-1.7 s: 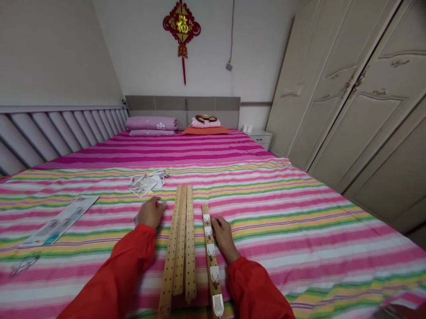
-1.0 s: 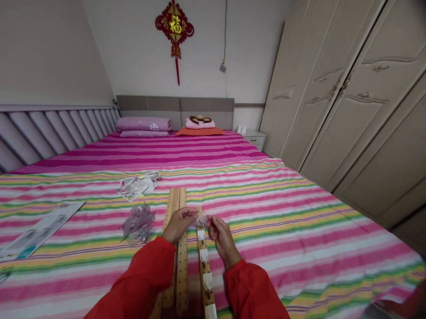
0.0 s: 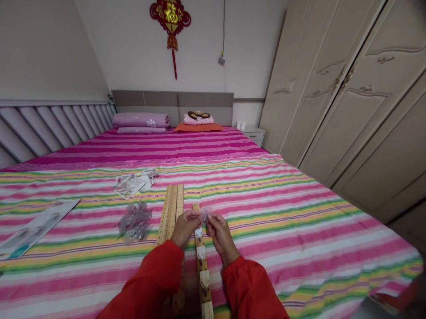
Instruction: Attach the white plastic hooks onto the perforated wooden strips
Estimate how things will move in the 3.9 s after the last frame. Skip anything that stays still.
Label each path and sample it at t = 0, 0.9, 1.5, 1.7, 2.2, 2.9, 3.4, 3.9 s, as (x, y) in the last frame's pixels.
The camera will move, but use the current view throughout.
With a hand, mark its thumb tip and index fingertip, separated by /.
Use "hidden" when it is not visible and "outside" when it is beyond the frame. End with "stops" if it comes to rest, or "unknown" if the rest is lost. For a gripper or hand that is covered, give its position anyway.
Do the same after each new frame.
perforated wooden strip with white hooks: (203, 268) (203, 268) (203, 268) (203, 268) (203, 268) (202, 245) stops
clear adhesive hook: (205, 217) (196, 206) (195, 209) (196, 210) (197, 210) (198, 207) stops
left hand: (206, 217)/(201, 215) (194, 209)/(194, 209) (193, 212)/(196, 210) (193, 212)/(194, 212) (194, 212)/(194, 212) (198, 203)/(196, 211) (203, 204)/(194, 209) unknown
right hand: (209, 217)/(209, 217) (200, 208)/(201, 207) (198, 210)/(199, 209) (199, 211)/(200, 209) (199, 211)/(199, 209) (199, 210)/(199, 207) (200, 211)/(199, 204) (202, 211)/(204, 202)

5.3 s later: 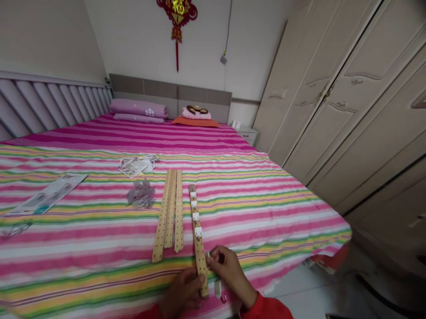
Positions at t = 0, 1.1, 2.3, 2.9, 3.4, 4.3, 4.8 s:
white plastic hook: (208, 259) (205, 241) (198, 244) (197, 241) (197, 241) (198, 239) (199, 238)
right hand: (207, 258)/(213, 260) (212, 246)/(204, 241) (199, 244)/(201, 246) (197, 236)/(203, 241) (197, 238)/(204, 238) (202, 242)/(198, 237) (201, 239)/(199, 234)

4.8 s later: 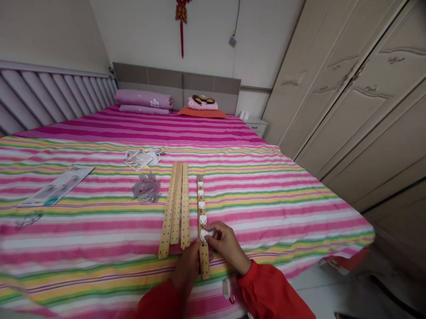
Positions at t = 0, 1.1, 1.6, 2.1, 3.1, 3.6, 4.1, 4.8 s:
white plastic hook: (227, 289) (227, 289) (227, 289) (227, 289) (225, 283) (209, 272) (204, 264) (205, 254)
left hand: (202, 235)/(209, 241) (206, 235)/(210, 241) (206, 229)/(212, 242) (204, 229)/(210, 241) (194, 247)/(202, 254) (206, 276)/(201, 265) (203, 266)/(201, 264) (203, 252)/(206, 256)
right hand: (208, 236)/(205, 231) (206, 234)/(209, 232) (203, 229)/(209, 241) (202, 228)/(208, 239) (224, 284)/(220, 286) (213, 277)/(203, 258) (210, 265)/(208, 258) (206, 248)/(206, 246)

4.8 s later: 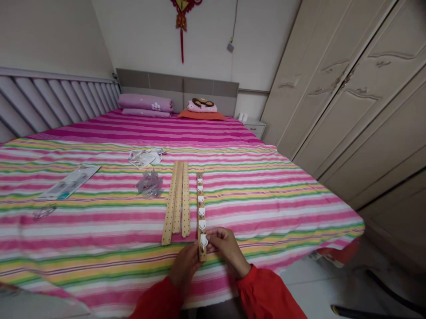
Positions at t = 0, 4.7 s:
perforated wooden strip with white hooks: (202, 211) (250, 192)
white plastic hook: (204, 241) (264, 211)
right hand: (204, 235)/(205, 235) (260, 224)/(257, 220)

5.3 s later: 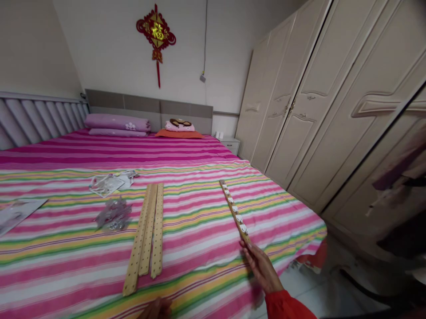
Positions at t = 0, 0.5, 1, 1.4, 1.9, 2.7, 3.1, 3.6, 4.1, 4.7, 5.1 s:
bare perforated wooden strip: (158, 228) (158, 228) (158, 230) (177, 235) (178, 236) (177, 236) (178, 236) (178, 228) stops
small bunch of clear hooks: hidden hidden hidden hidden (104, 228) (111, 234) (109, 244) (108, 243) (108, 241) (111, 238) (111, 242)
right hand: (247, 244)/(245, 241) (180, 274)/(179, 284) (158, 265)/(157, 277) (176, 282)/(176, 294) (184, 276)/(182, 292) (186, 276)/(183, 294) (193, 278)/(189, 290) (150, 288)/(155, 303) (128, 276)/(133, 280) (124, 241)/(119, 246) (128, 242)/(124, 248)

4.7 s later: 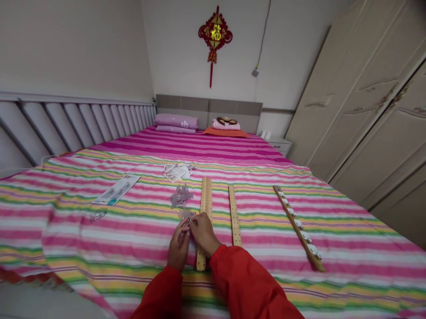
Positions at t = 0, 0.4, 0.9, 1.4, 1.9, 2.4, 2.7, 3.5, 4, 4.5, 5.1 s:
clear adhesive hook: hidden hidden hidden (194, 218) (216, 219) (224, 237) (233, 249) (241, 265) (243, 260) (241, 265) (240, 267)
left hand: (192, 231)/(190, 230) (190, 227)/(186, 219) (192, 224)/(192, 216) (188, 221)/(188, 220) (183, 222)/(182, 213) (220, 236)/(218, 233) (234, 251)/(231, 242) (246, 256)/(244, 249) (240, 251)/(237, 247) (239, 257)/(239, 267) (243, 263)/(239, 269)
right hand: (193, 221)/(188, 224) (194, 222)/(192, 227) (195, 218)/(193, 220) (199, 214)/(196, 216) (216, 218)/(218, 217) (231, 238)/(225, 237) (241, 247)/(239, 249) (249, 267)/(250, 272) (250, 267)/(251, 276) (248, 269)/(253, 280) (247, 268)/(253, 279)

